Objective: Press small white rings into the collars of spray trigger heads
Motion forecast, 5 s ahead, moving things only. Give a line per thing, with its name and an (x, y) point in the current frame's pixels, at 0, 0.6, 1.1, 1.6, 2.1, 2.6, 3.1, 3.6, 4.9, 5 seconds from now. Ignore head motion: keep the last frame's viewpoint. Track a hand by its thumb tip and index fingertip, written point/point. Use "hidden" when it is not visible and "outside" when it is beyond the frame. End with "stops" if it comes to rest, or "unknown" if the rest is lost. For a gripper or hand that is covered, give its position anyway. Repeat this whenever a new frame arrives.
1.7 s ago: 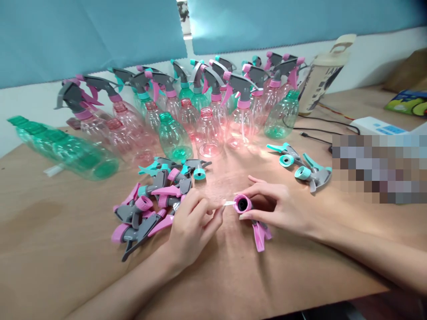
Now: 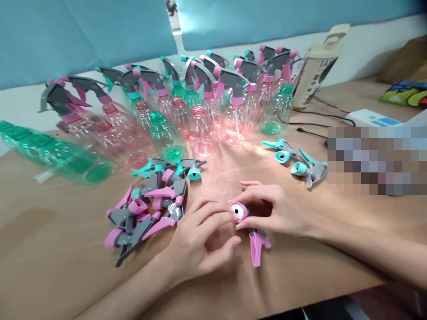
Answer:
left hand: (234, 236)/(242, 223) (236, 244)/(242, 228) (230, 235)/(246, 227) (222, 226)/(235, 218) (238, 247)/(242, 227) (240, 238)/(241, 219) (239, 234)/(237, 216) (238, 235)/(238, 223) (224, 223)/(230, 221) (220, 223)/(225, 222)
right hand: (239, 230)/(235, 213) (240, 235)/(233, 215) (240, 235)/(234, 217) (241, 235)/(233, 214) (241, 233)/(233, 215) (241, 228)/(232, 210) (241, 230)/(231, 212) (241, 233)/(231, 214) (247, 224)/(237, 202) (250, 225)/(241, 202)

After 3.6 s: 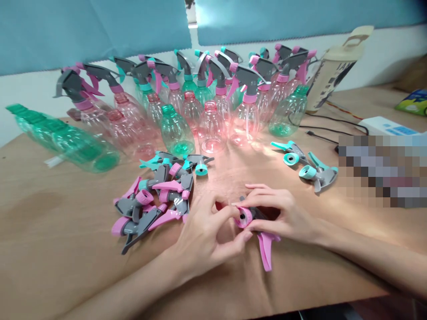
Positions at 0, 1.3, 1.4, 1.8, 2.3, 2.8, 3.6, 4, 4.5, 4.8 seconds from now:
pink and gray spray trigger head: (257, 227) (257, 213) (260, 212) (296, 210) (321, 156) (300, 159) (301, 155) stops
pink and gray spray trigger head: (181, 181) (181, 181) (181, 181) (181, 181) (181, 181) (181, 181) (181, 181) (181, 191) (227, 226) (254, 228)
small white ring: (242, 216) (249, 206) (252, 205) (294, 202) hidden hidden hidden hidden hidden hidden
small white ring: hidden hidden hidden hidden hidden hidden hidden hidden (220, 212) (243, 216)
left hand: (245, 232)/(244, 220) (232, 219)/(237, 217) (228, 218)/(233, 218) (235, 222)/(235, 223) (241, 221)/(243, 224) (238, 221)/(238, 225) (179, 266)/(187, 266) (173, 290)/(179, 291) (214, 229)/(216, 215) (246, 240)/(244, 222)
right hand: (247, 230)/(238, 211) (254, 222)/(245, 199) (258, 223)/(249, 200) (297, 216)/(290, 201) (318, 144)/(313, 144) (289, 153)/(287, 146) (170, 183)/(184, 176) (168, 192)/(182, 180) (221, 227)/(210, 210) (242, 230)/(227, 211)

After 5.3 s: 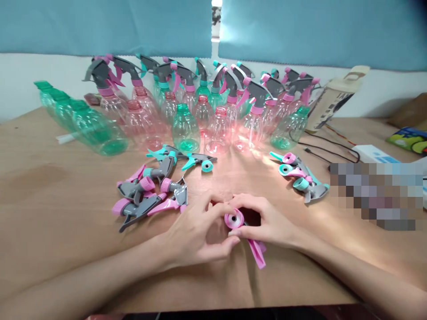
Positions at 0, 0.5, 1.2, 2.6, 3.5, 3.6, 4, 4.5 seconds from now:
pink and gray spray trigger head: (244, 229) (247, 228) (247, 230) (248, 233) (250, 220) (248, 224) (247, 227) (248, 228)
small white ring: (234, 219) (235, 218) (234, 219) (232, 224) (226, 203) (228, 203) (238, 215) (238, 214)
left hand: (233, 239)/(240, 217) (235, 239)/(243, 220) (232, 227)/(239, 221) (229, 224)/(234, 224) (218, 204)/(218, 211) (219, 205)/(219, 211) (228, 221)/(235, 224) (235, 252)/(244, 225)
right hand: (232, 236)/(228, 219) (232, 237)/(228, 219) (232, 240)/(228, 223) (231, 246)/(226, 225) (236, 227)/(232, 208) (234, 233)/(230, 211) (233, 236)/(230, 213) (234, 237)/(230, 213)

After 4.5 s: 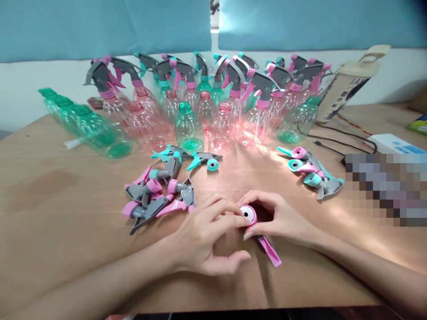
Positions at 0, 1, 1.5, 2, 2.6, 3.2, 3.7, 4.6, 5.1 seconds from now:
pink and gray spray trigger head: (258, 228) (260, 230) (260, 232) (261, 232) (261, 234) (261, 232) (260, 230) (312, 212) (331, 183)
left hand: (246, 253)/(254, 226) (248, 259)/(252, 231) (250, 263)/(257, 230) (243, 252)/(253, 233) (247, 253)/(254, 230) (245, 248)/(252, 225) (240, 238)/(248, 219) (237, 222)/(245, 219) (276, 218)/(281, 216)
right hand: (244, 238)/(239, 213) (244, 239)/(238, 215) (244, 241)/(238, 217) (246, 241)/(239, 218) (245, 242)/(238, 218) (245, 239)/(239, 217) (245, 241)/(238, 216) (307, 205)/(311, 189) (346, 173)/(343, 177)

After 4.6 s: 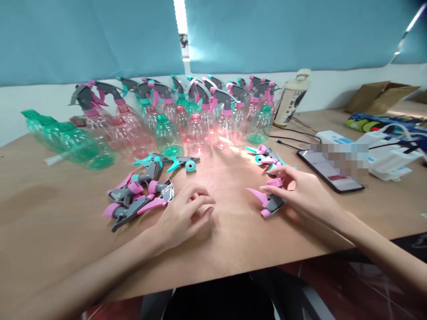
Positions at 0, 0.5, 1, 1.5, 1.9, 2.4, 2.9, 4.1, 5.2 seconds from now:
pink and gray spray trigger head: (274, 197) (287, 173) (294, 178) (293, 180) (297, 185) stops
pink and gray spray trigger head: (163, 192) (163, 192) (163, 192) (163, 192) (163, 192) (160, 198) (163, 201) (223, 201) (223, 205)
small white ring: hidden hidden hidden hidden hidden hidden (160, 192) (213, 194) (211, 201)
left hand: (208, 209)/(215, 206) (240, 202)/(245, 201) (240, 198)/(246, 196) (216, 214)/(224, 212) (161, 230)/(172, 226) (129, 255)/(142, 250) (127, 234)/(140, 229) (212, 208)/(217, 193) (208, 200)/(210, 203)
right hand: (264, 189)/(269, 177) (290, 161)/(294, 166) (289, 173)/(295, 164) (277, 178)/(291, 156) (209, 191)/(211, 177) (143, 198)/(158, 192) (160, 201)/(161, 192) (211, 201)/(213, 194) (210, 213)/(209, 199)

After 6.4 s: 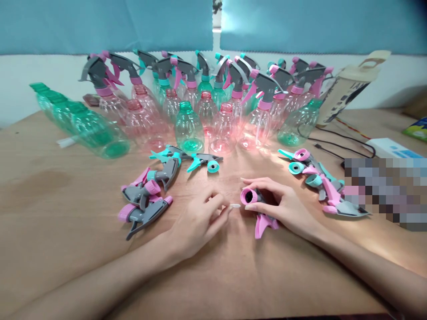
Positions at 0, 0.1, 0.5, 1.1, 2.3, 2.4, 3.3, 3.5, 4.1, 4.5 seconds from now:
pink and gray spray trigger head: (258, 207) (259, 209) (255, 219) (257, 224) stops
small white ring: (235, 205) (234, 202) (240, 206) (245, 211) hidden hidden hidden (246, 212) (246, 214) (247, 210)
left hand: (227, 209)/(227, 214) (226, 206)/(225, 211) (232, 211)/(234, 214) (243, 224)/(250, 219) (251, 241)/(255, 230) (253, 240)/(256, 230) (246, 236)/(254, 219) (244, 231)/(250, 221) (247, 236)/(249, 225) (245, 239)/(253, 215)
right hand: (247, 209)/(245, 193) (247, 212)/(244, 194) (245, 222)/(240, 202) (246, 227)/(242, 206) (247, 232)/(241, 211) (247, 233)/(240, 212) (248, 230)/(242, 208) (249, 228)/(242, 208) (248, 229)/(241, 210) (248, 226)/(241, 206)

